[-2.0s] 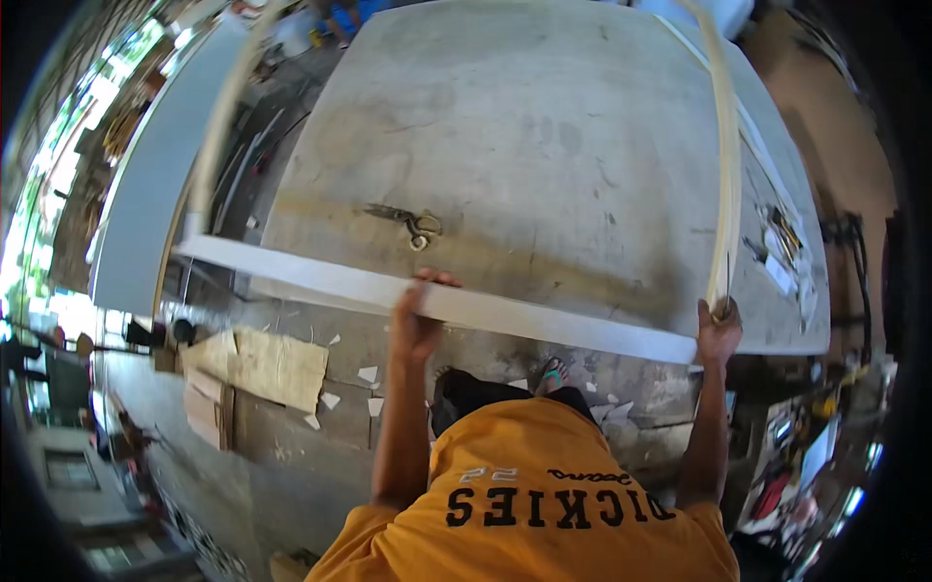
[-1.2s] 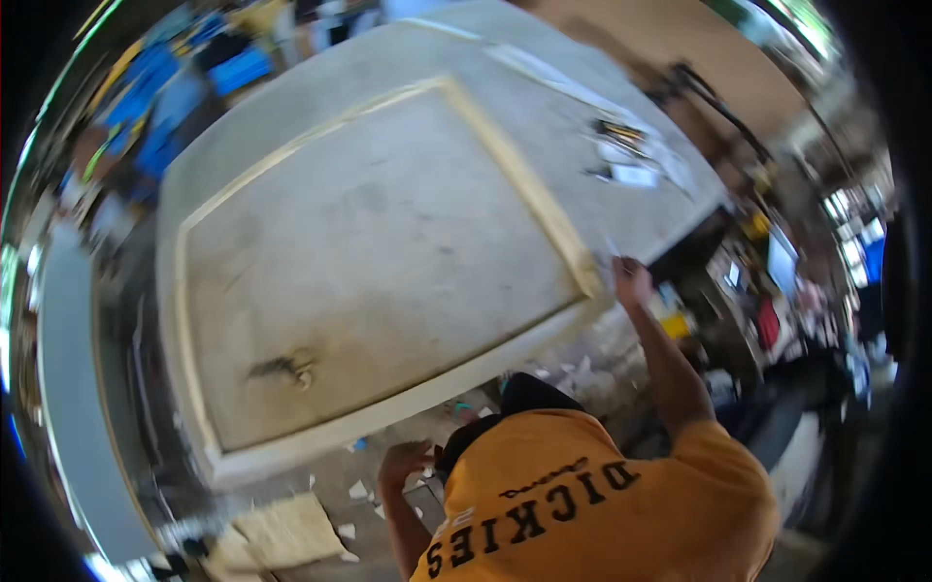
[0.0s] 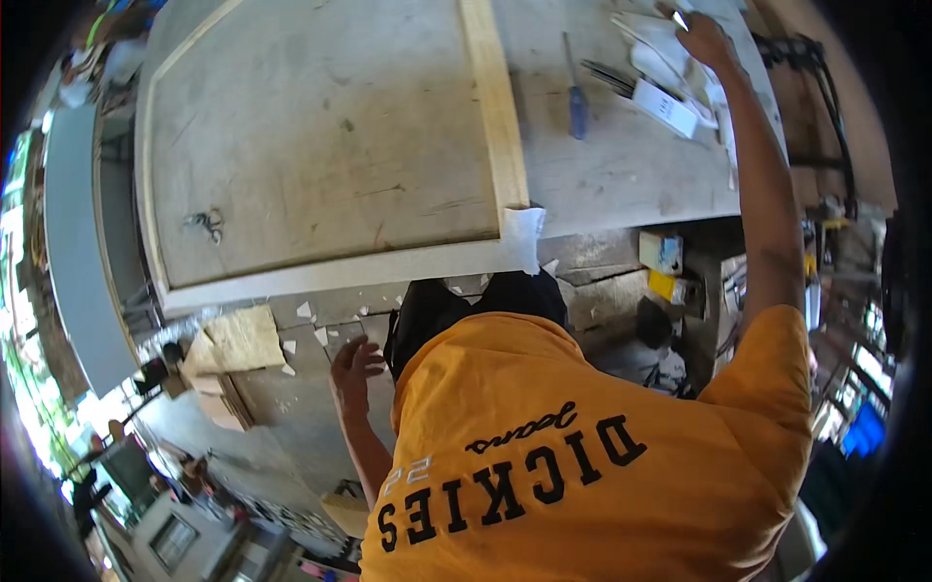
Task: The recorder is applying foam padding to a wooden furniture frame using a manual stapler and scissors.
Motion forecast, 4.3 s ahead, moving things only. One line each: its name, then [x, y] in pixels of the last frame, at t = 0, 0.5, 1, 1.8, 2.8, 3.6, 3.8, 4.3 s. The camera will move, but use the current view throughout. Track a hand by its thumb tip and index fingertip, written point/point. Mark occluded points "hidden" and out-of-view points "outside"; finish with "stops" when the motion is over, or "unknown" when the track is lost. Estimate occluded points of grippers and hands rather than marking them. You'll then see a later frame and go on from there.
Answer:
metal staple gun with yellow trim: [681, 17] [590, 164] [594, 158] [594, 158] [594, 158] [586, 167] [583, 259] [527, 243]
left hand: [365, 348]/[366, 339] [513, 223]/[516, 217] [510, 222]/[507, 215] [510, 219]/[505, 214] [518, 211]/[524, 207] [515, 209]/[526, 216] [514, 207]/[527, 215] [518, 201]/[538, 219]
right hand: [679, 27]/[687, 22] [578, 183]/[588, 156] [549, 225]/[545, 214] [550, 215]/[552, 216] [550, 216]/[552, 215] [595, 187]/[600, 171] [565, 273]/[568, 285] [514, 266]/[527, 280]

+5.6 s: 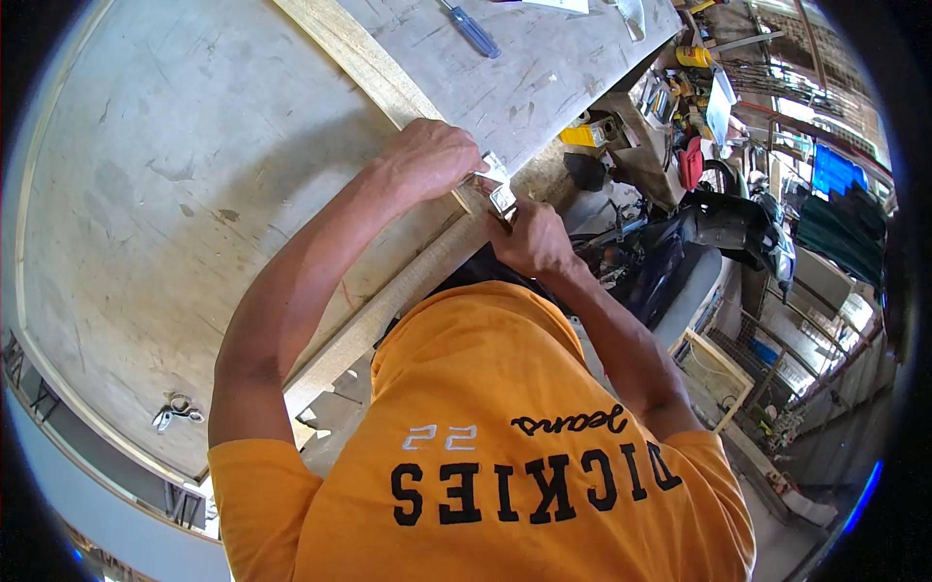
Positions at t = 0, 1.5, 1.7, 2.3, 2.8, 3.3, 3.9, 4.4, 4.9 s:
metal staple gun with yellow trim: [495, 195] [468, 255] [350, 230] [259, 144] [266, 173] [213, 466] [204, 491] [204, 483] [204, 481]
left hand: [450, 163]/[474, 167] [385, 318]/[387, 307] [337, 381]/[332, 368] [281, 484]/[275, 477] [213, 490]/[207, 486] [204, 481]/[196, 477] [194, 473]/[185, 471] stops
right hand: [500, 222]/[513, 224] [475, 287]/[471, 272] [361, 250]/[356, 228] [266, 171]/[262, 134] [227, 184]/[260, 168] [216, 479]/[217, 460] [215, 504]/[222, 501] [211, 495]/[218, 493] [211, 491]/[217, 489]

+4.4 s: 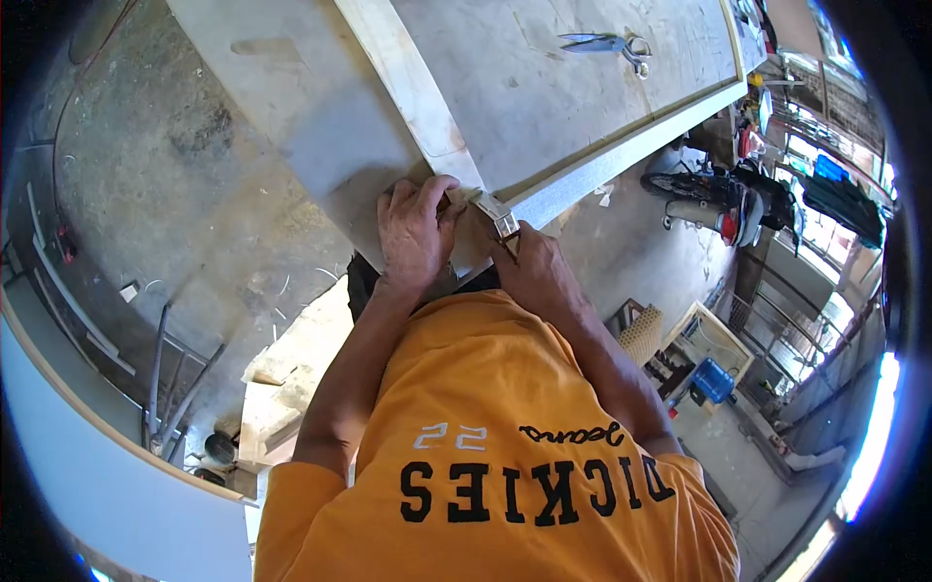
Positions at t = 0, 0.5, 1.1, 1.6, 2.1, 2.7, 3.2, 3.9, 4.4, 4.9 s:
wooden frame with white padding strip: [648, 138] [648, 138] [648, 138] [648, 138] [648, 138] [648, 138] [648, 138] [648, 138] [648, 138] [660, 110]
metal staple gun with yellow trim: [495, 218] [497, 214] [512, 235] [492, 221] [506, 231] [481, 219] [567, 280] [563, 303] [664, 209] [757, 95]
left hand: [453, 210]/[451, 188] [456, 211]/[455, 187] [448, 216]/[439, 210] [446, 213]/[438, 212] [443, 212]/[435, 209] [441, 212]/[432, 213] [425, 210]/[421, 205] [652, 218]/[651, 211] [682, 138]/[686, 124] [668, 111]/[670, 95]
right hand: [500, 250]/[511, 249] [498, 244]/[509, 242] [514, 268]/[525, 266] [495, 249]/[509, 249] [502, 261]/[518, 261] [478, 251]/[498, 252] [558, 302]/[564, 300] [556, 292]/[553, 303] [657, 207]/[649, 214] [752, 90]/[747, 96]

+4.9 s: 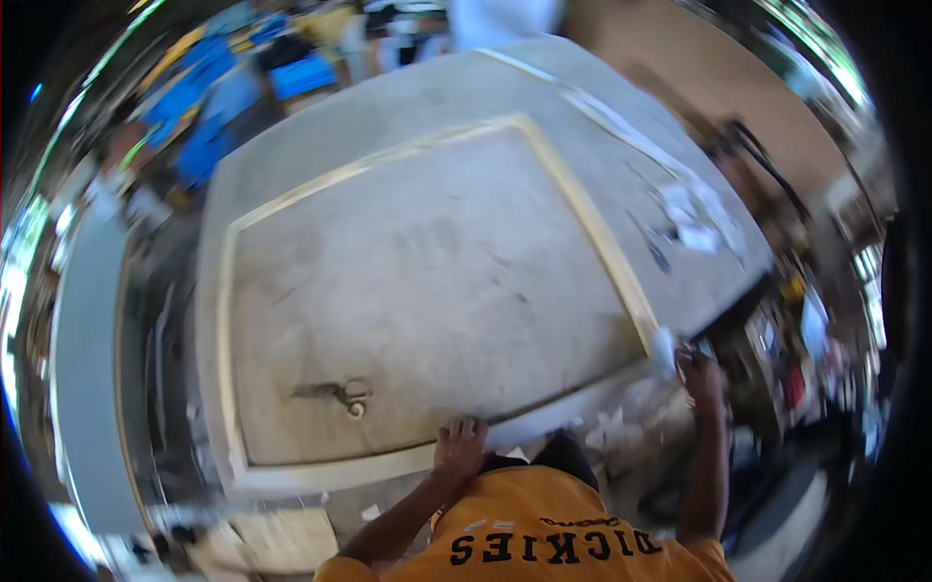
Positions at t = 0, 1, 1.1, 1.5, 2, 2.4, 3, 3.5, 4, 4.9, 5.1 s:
wooden frame with white padding strip: [466, 444] [460, 386] [457, 339] [152, 394] [164, 437] [344, 485] [512, 383] [516, 376] [512, 375] [470, 422] [470, 422]
metal staple gun with yellow trim: [686, 364] [705, 284] [705, 284] [705, 284] [705, 284] [705, 284] [705, 284] [698, 278] [698, 279] [700, 290] [700, 290]
left hand: [480, 443]/[476, 426] [583, 361]/[555, 336] [596, 306]/[558, 280] unknown
right hand: [682, 358]/[688, 369] [772, 153]/[755, 138] [783, 93]/[756, 65] [394, 420]/[394, 427] [387, 408]/[395, 410] [534, 331]/[539, 329] [620, 242]/[626, 229] [693, 297]/[696, 282] [689, 287]/[692, 280] [490, 387]/[486, 384] [377, 402]/[371, 393]

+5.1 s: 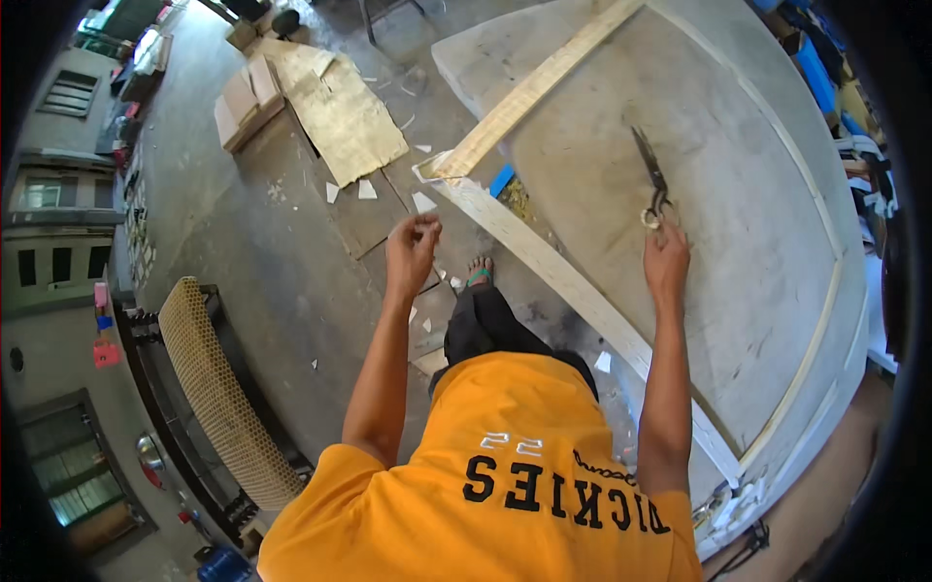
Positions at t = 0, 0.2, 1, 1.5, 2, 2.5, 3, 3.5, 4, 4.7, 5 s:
large metal scissors: [655, 180] [655, 178] [521, 182] [493, 189] [490, 190] [483, 191] [461, 189] [549, 163] [669, 222] stops
left hand: [440, 229]/[443, 224] [430, 189]/[433, 178] [426, 181]/[426, 180] [424, 179]/[426, 176] [428, 177]/[430, 173] [427, 175]/[429, 173] [429, 170]/[429, 167] [350, 162]/[344, 158] [418, 302]/[419, 305] [472, 355]/[467, 354] [457, 339]/[456, 337]
right hand: [651, 235]/[656, 225] [657, 217]/[669, 207] [570, 221]/[570, 207] [539, 217]/[540, 207] [536, 219]/[538, 210] [522, 224]/[524, 215] [492, 224]/[495, 213] [548, 214]/[555, 218] [673, 254]/[672, 250] [693, 490]/[705, 486] [695, 511]/[687, 508]

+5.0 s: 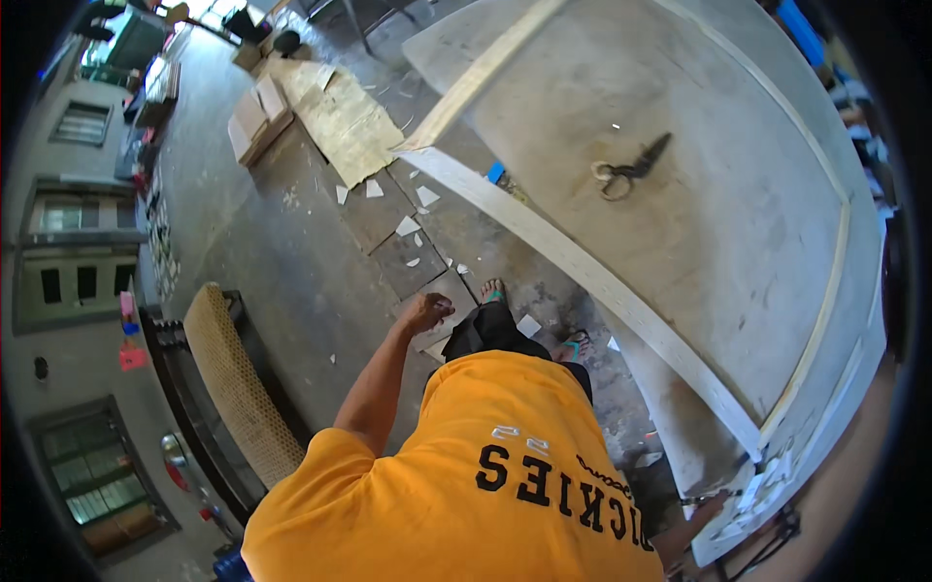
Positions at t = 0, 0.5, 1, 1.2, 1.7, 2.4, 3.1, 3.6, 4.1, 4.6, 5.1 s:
metal staple gun with yellow trim: [721, 492] [623, 402] [470, 271] [428, 246] [299, 247] [278, 225] [382, 292] [390, 245] [388, 234] [376, 215] [404, 207]
left hand: [449, 310]/[450, 310] [424, 277]/[432, 276] [358, 175]/[360, 176] [357, 154]/[358, 156] [325, 139]/[323, 139] [330, 135]/[329, 134] [439, 187]/[439, 191] [384, 158]/[389, 153] [407, 173]/[412, 158] [417, 161]/[420, 156] [414, 162]/[417, 158]
right hand: [718, 492]/[710, 490] [589, 441]/[601, 431] [490, 310]/[486, 313] [452, 267]/[449, 270] [310, 254]/[311, 254] [292, 233]/[296, 235] [385, 294]/[387, 297] [404, 265]/[405, 265] [408, 257]/[409, 259] [379, 228]/[379, 232] [384, 205]/[378, 201]

